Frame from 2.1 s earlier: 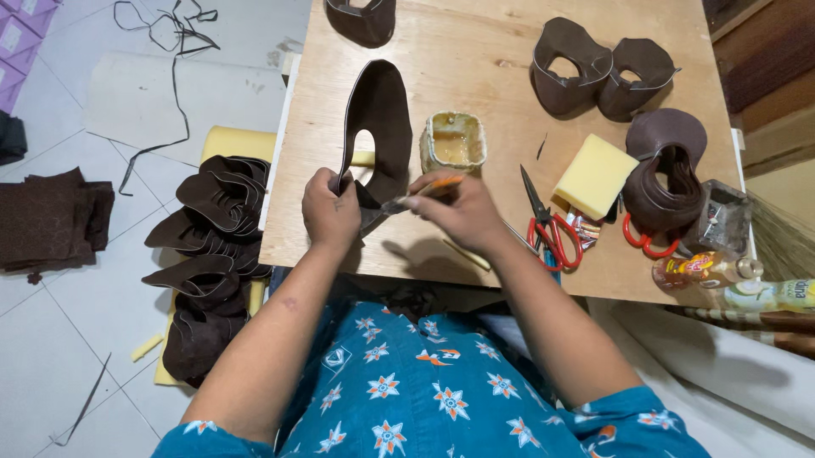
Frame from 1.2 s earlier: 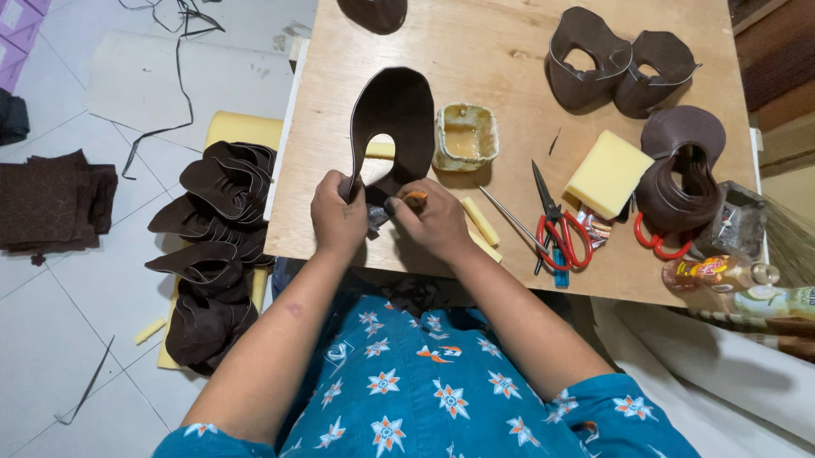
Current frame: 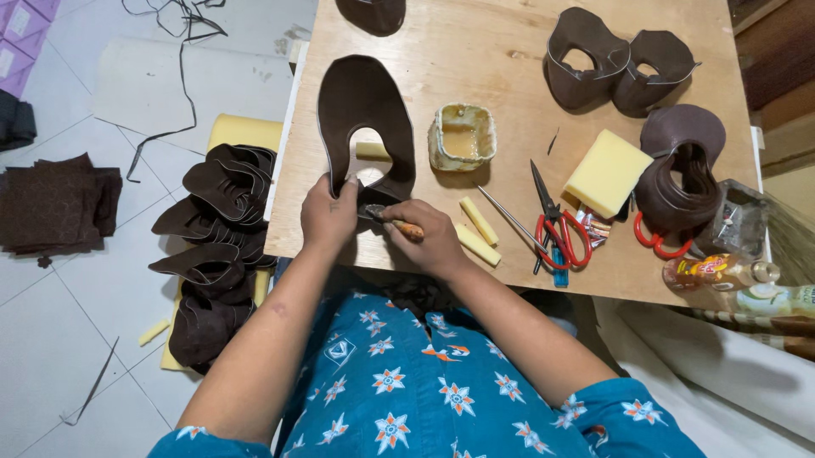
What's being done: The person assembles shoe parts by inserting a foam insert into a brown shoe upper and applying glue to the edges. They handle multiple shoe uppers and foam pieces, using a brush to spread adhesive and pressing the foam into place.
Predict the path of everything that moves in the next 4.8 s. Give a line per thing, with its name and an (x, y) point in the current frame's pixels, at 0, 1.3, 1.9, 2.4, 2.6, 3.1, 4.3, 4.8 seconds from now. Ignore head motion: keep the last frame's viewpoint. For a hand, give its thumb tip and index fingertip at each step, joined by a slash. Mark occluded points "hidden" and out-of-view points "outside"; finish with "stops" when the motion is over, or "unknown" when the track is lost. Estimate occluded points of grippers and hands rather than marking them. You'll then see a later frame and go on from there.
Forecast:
brown leather shoe upper: (365, 135) (299, 157) (307, 153) (349, 205) (349, 205) (349, 209) (379, 245) (382, 241)
orange-handled glue brush: (392, 221) (416, 211) (474, 184) (518, 163) stops
yellow foam strip: (478, 244) (478, 244) (478, 244) (478, 244) (478, 244) (483, 220) (419, 218) (421, 213)
left hand: (356, 178)/(342, 175) (335, 179)/(355, 196) (339, 180)/(361, 199) (425, 238)/(427, 261) (394, 210)/(380, 211) (404, 212)/(368, 179) (425, 214)/(417, 183) (431, 218)/(408, 186)
right hand: (385, 226)/(385, 212) (406, 220)/(406, 216) (472, 174)/(465, 173) (537, 156)/(520, 168) (519, 181)/(508, 186) (473, 231)/(482, 213) (429, 224)/(433, 213) (433, 228)/(456, 224)

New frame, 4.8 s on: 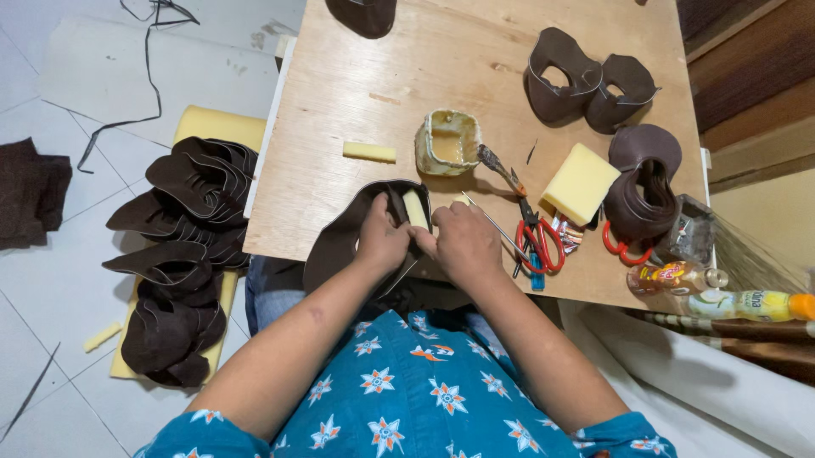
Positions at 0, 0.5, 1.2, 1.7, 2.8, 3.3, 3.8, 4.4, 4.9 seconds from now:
left hand: (412, 221)/(390, 189) (419, 220)/(385, 186) (421, 215)/(390, 179) (414, 222)/(389, 186) (412, 231)/(394, 194) (406, 214)/(392, 198) (409, 219)/(391, 195) (408, 220)/(393, 196) (419, 226)/(414, 210)
right hand: (416, 230)/(438, 227) (430, 251)/(443, 243) (425, 223)/(432, 222) (414, 206)/(430, 185) (416, 206)/(405, 200) (420, 218)/(425, 206) (423, 216)/(430, 209) (422, 214)/(441, 181) (425, 210)/(434, 184)

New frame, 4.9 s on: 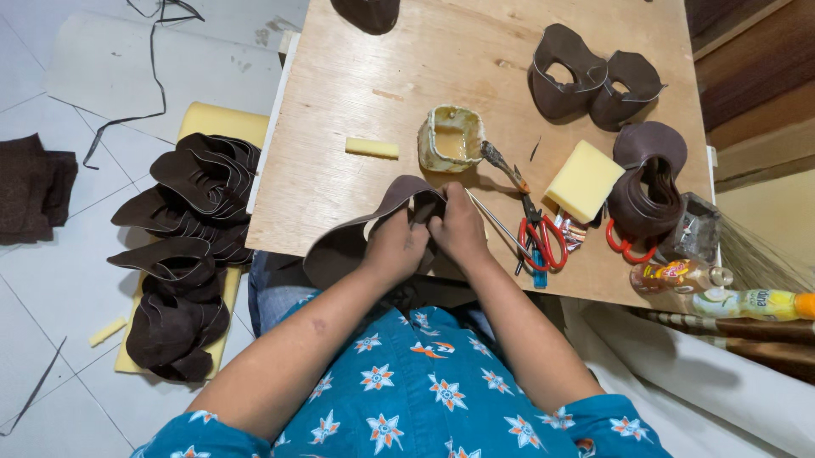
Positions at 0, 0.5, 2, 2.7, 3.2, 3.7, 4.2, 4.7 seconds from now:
left hand: (422, 223)/(417, 207) (415, 222)/(397, 190) (417, 219)/(420, 203) (413, 215)/(400, 195) (417, 216)/(417, 196) (414, 219)/(410, 188) (416, 221)/(399, 179) (412, 218)/(396, 178)
right hand: (428, 206)/(438, 181) (418, 212)/(422, 173) (409, 200)/(417, 174) (424, 205)/(427, 191) (416, 213)/(430, 189) (416, 215)/(430, 189) (416, 200)/(423, 175) (412, 208)/(403, 191)

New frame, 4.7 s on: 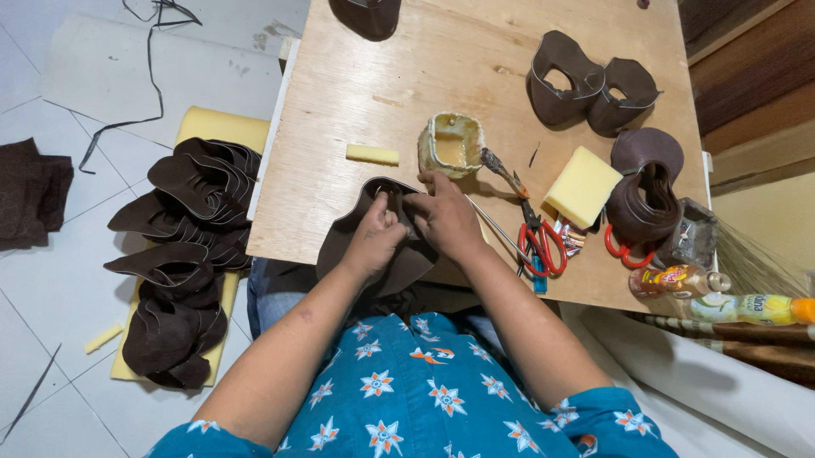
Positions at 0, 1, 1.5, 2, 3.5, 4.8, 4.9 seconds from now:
brown leather shoe upper: (376, 239) (378, 244) (385, 247) (411, 259) (411, 255) (408, 235) (384, 221)
left hand: (412, 224)/(396, 183) (415, 224)/(398, 187) (411, 223)/(380, 193) (404, 235)/(411, 202) (403, 207)/(405, 183) (409, 187)/(403, 154) (422, 201)/(422, 182)
right hand: (412, 214)/(403, 197) (412, 220)/(408, 209) (418, 216)/(402, 205) (430, 213)/(409, 203) (422, 208)/(436, 181) (430, 185)/(435, 176) (430, 182)/(436, 178)

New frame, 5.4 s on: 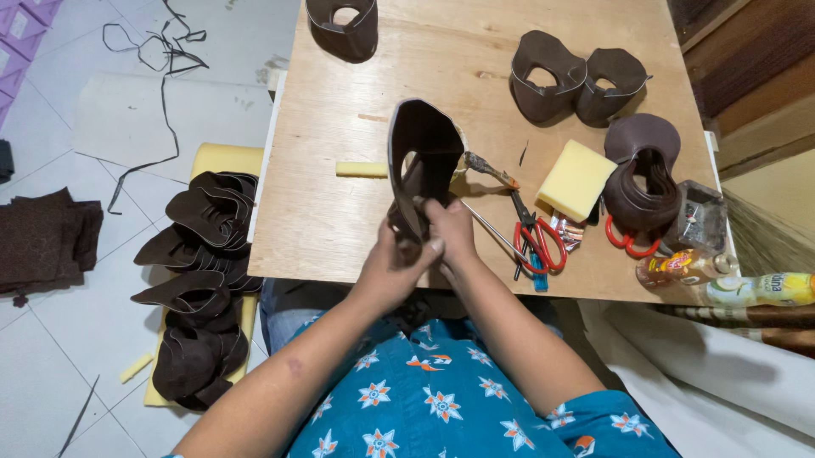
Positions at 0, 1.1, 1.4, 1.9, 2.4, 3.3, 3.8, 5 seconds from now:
brown leather shoe upper: (423, 172) (399, 180) (401, 188) (420, 218) (378, 139) (373, 171) (381, 169) (375, 193)
left hand: (439, 243)/(412, 217) (356, 190)/(356, 172) (367, 198)/(360, 177) (367, 188)/(374, 183) (366, 196)/(375, 201) (375, 201)/(380, 214) (380, 214)/(385, 223) (392, 235)/(392, 224)
right hand: (421, 194)/(420, 195) (415, 191)/(404, 195) (416, 188)/(406, 188) (395, 194)/(392, 191) (398, 189)/(408, 181) (396, 194)/(400, 178) (399, 203)/(399, 193) (409, 200)/(415, 192)

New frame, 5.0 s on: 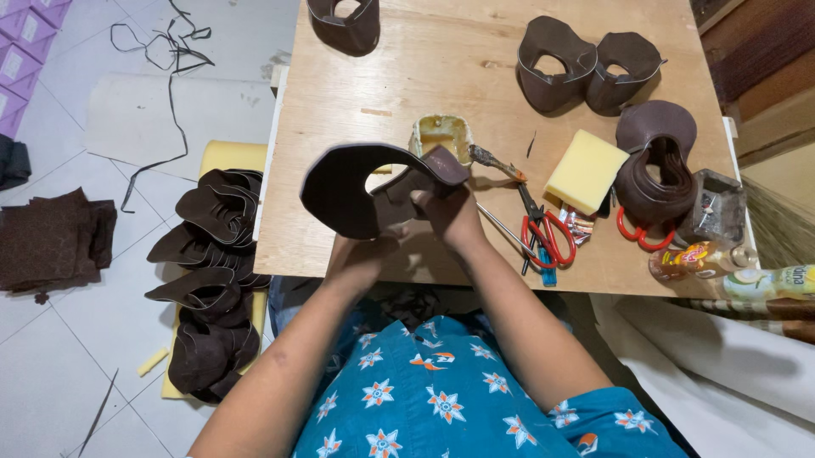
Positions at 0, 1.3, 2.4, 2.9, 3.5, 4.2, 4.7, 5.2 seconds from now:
brown leather shoe upper: (379, 188) (397, 282) (432, 195) (416, 184) (412, 166) (475, 211) (487, 241) (499, 263)
left hand: (398, 231)/(398, 219) (383, 230)/(382, 224) (384, 210)/(387, 197) (390, 202)/(391, 188) (402, 211)/(401, 198) (412, 223)/(411, 209) (415, 243)/(402, 223) (415, 218)/(410, 221)
right hand: (414, 195)/(421, 187) (403, 225)/(399, 216) (431, 187)/(415, 188) (430, 203)/(422, 192) (420, 207)/(424, 184) (419, 217)/(417, 209) (426, 226)/(422, 221) (425, 243)/(413, 229)

